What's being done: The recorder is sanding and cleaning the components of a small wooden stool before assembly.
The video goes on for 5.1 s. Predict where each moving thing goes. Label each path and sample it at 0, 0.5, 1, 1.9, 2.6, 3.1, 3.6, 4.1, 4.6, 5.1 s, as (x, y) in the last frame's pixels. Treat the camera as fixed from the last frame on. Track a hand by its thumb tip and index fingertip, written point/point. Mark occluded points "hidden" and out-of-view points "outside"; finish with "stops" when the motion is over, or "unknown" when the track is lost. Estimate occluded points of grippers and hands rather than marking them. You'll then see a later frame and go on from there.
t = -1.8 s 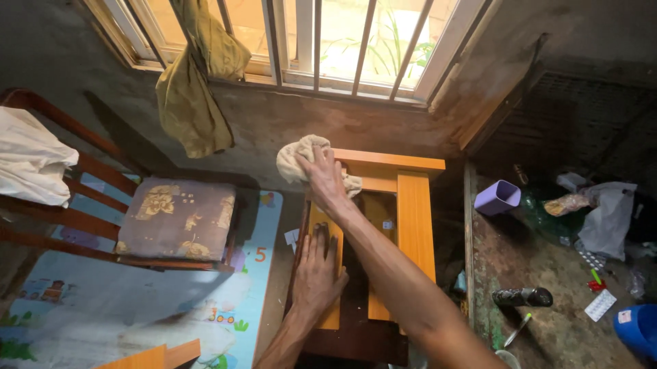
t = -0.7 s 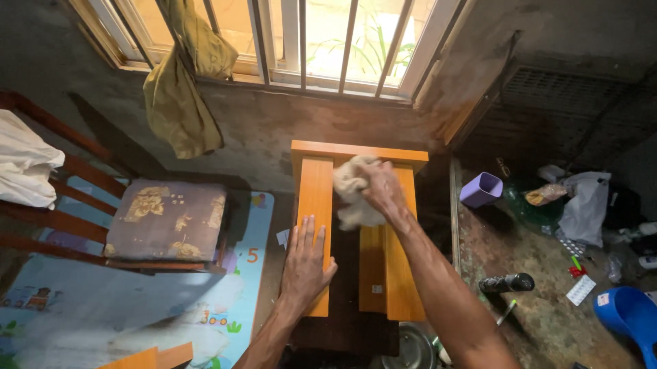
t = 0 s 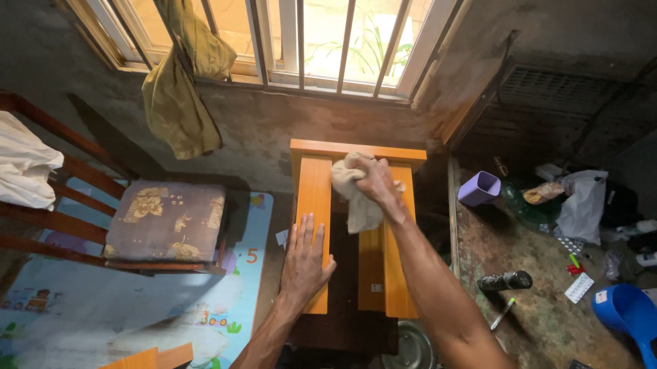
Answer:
beige cloth: (357, 191) (316, 208) (317, 189) (396, 242) (301, 179) (318, 234) (318, 189) (314, 272) (314, 216) (310, 215)
left hand: (331, 258)/(318, 223) (339, 259)/(302, 224) (326, 253)/(303, 225) (358, 262)/(351, 233) (305, 194)/(297, 154) (322, 267)/(332, 222) (325, 210)/(331, 172) (319, 305)/(326, 259) (322, 238)/(328, 199) (318, 235)/(320, 201)
right hand: (357, 180)/(347, 165) (314, 234)/(313, 198) (311, 204)/(315, 176) (401, 243)/(443, 218) (383, 257)/(408, 230) (381, 256)/(405, 230) (382, 256)/(402, 231) (396, 256)/(403, 233) (374, 208)/(387, 181) (374, 175)/(374, 144)

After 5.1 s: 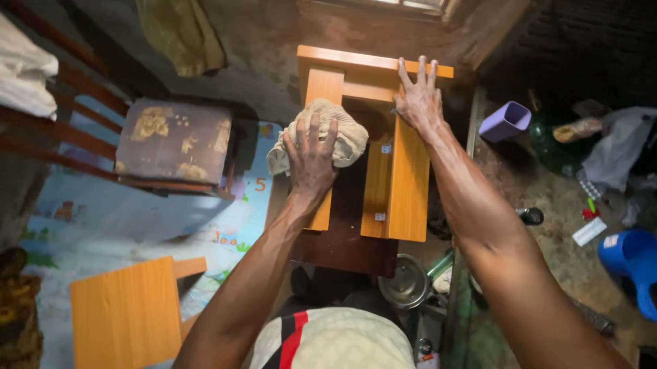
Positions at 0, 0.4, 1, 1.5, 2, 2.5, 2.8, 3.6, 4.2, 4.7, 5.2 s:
beige cloth: (321, 136) (320, 136) (325, 90) (394, 105) (398, 99) (427, 132) (411, 67) (345, 53) (420, 69) (352, 61) (318, 167)
left hand: (329, 160)/(333, 120) (329, 163)/(329, 119) (341, 110)/(335, 68) (413, 132)/(415, 93) (410, 113)/(424, 86) (442, 152)/(459, 135) (428, 68)/(442, 55) (350, 72)/(358, 53) (427, 78)/(444, 62) (351, 78)/(368, 61) (321, 205)/(330, 165)
right hand: (397, 97)/(402, 58) (394, 120)/(407, 92) (411, 168)/(416, 141) (413, 162)/(419, 139) (410, 163)/(428, 145) (418, 152)/(434, 130) (418, 160)/(434, 148) (401, 130)/(413, 105) (394, 136)/(412, 110) stops

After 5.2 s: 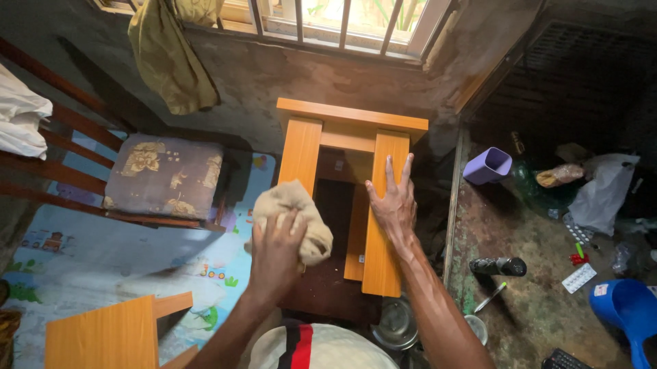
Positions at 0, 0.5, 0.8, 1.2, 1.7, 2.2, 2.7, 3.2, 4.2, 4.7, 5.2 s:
beige cloth: (293, 220) (296, 142) (291, 160) (272, 239) (277, 185) (283, 203) (287, 225) (319, 133) (335, 269) (397, 325) outside
left hand: (296, 259)/(304, 219) (307, 161)/(311, 129) (305, 189)/(309, 158) (292, 277)/(287, 244) (301, 207)/(294, 175) (296, 237)/(301, 197) (295, 255)/(302, 211) (341, 154)/(340, 126) (303, 259)/(334, 252) (394, 328)/(410, 321) outside
right hand: (367, 185)/(391, 157) (367, 186)/(390, 157) (367, 184)/(390, 157) (363, 192)/(388, 158) (361, 199)/(384, 168) (369, 206)/(385, 179) (372, 209)/(389, 182) (377, 210)/(394, 184) (351, 320)/(380, 264) outside/(452, 345) outside

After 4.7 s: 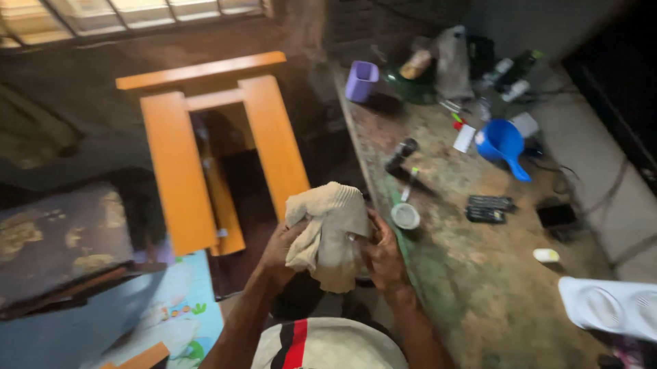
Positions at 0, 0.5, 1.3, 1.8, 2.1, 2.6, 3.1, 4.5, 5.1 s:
beige cloth: (328, 232) (423, 268) (425, 270) (438, 271) (433, 265) stops
small round tub of grey paste: (406, 216) (406, 216) (406, 216) (406, 216) (406, 216) (384, 214) (325, 237) (368, 214) (353, 194)
round translucent lid: (406, 215) (406, 215) (406, 215) (406, 215) (406, 215) (383, 212) (327, 233) (372, 210) (358, 189)
left hand: (306, 219)/(320, 210) (424, 267)/(422, 257) (397, 283)/(393, 279) (342, 281)/(342, 278) (348, 262)/(349, 262) (292, 254)/(297, 251) (313, 226)/(332, 228) (357, 198)/(372, 197) (339, 180)/(357, 176)
right hand: (352, 239)/(356, 208) (461, 272)/(454, 251) (452, 272)/(457, 265) (422, 256)/(428, 241) (390, 229)/(403, 200) (378, 225)/(381, 197) (325, 248)/(326, 213) (366, 224)/(371, 187) (355, 207)/(360, 168)

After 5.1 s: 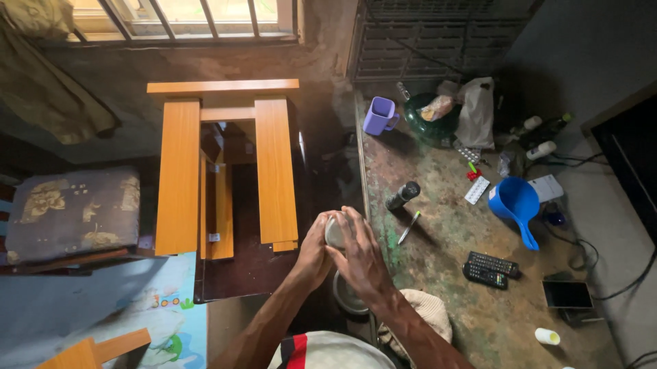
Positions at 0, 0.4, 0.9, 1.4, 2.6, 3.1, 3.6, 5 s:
small round tub of grey paste: (333, 235) (333, 225) (349, 241) (377, 261) (284, 227) (219, 216) (216, 212) (227, 203)
round translucent lid: (336, 232) (348, 238) (400, 251) (427, 268) (415, 263) stops
olive-green sanding pad: hidden (331, 229) (349, 246) (377, 264) (274, 225) (237, 198) (234, 195) (233, 229)
left hand: (322, 218)/(341, 217) (313, 216)/(336, 218) (342, 232)/(358, 239) (376, 250)/(378, 258) (255, 215)/(285, 214) (187, 204)/(219, 207) (183, 196)/(214, 194) (197, 188)/(220, 187)
right hand: (328, 249)/(339, 212) (328, 250)/(352, 214) (408, 245)/(413, 235) (430, 270)/(441, 256) (286, 241)/(286, 230) (254, 192)/(252, 192) (245, 182)/(241, 179) (227, 209)/(230, 187)

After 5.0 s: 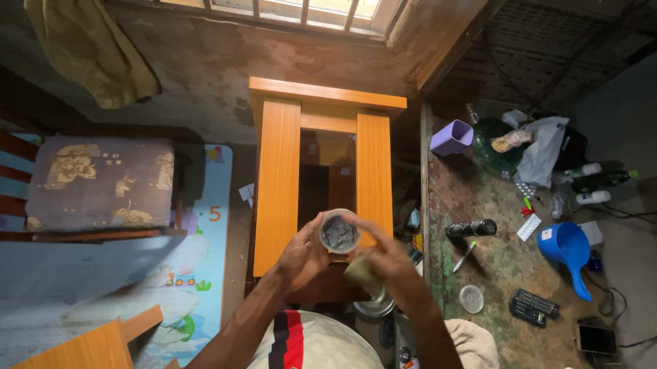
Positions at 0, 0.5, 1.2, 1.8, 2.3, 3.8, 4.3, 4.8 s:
small round tub of grey paste: (339, 232) (335, 230) (237, 216) (284, 213) (370, 245) (447, 285) (449, 294) hidden
olive-green sanding pad: (362, 273) (419, 252) (304, 196) (344, 222) (412, 251) (589, 363) (579, 351) (531, 319)
left hand: (316, 214)/(342, 217) (311, 214)/(338, 217) (209, 208)/(243, 202) (255, 199)/(293, 200) (349, 226)/(377, 232) (445, 276)/(438, 272) (448, 285)/(439, 274) (458, 306)/(455, 298)
right hand: (365, 252)/(351, 218) (421, 233)/(387, 197) (307, 187)/(282, 160) (348, 218)/(338, 204) (416, 258)/(426, 234) outside/(603, 367) (594, 364)/(596, 356) (548, 330)/(544, 317)

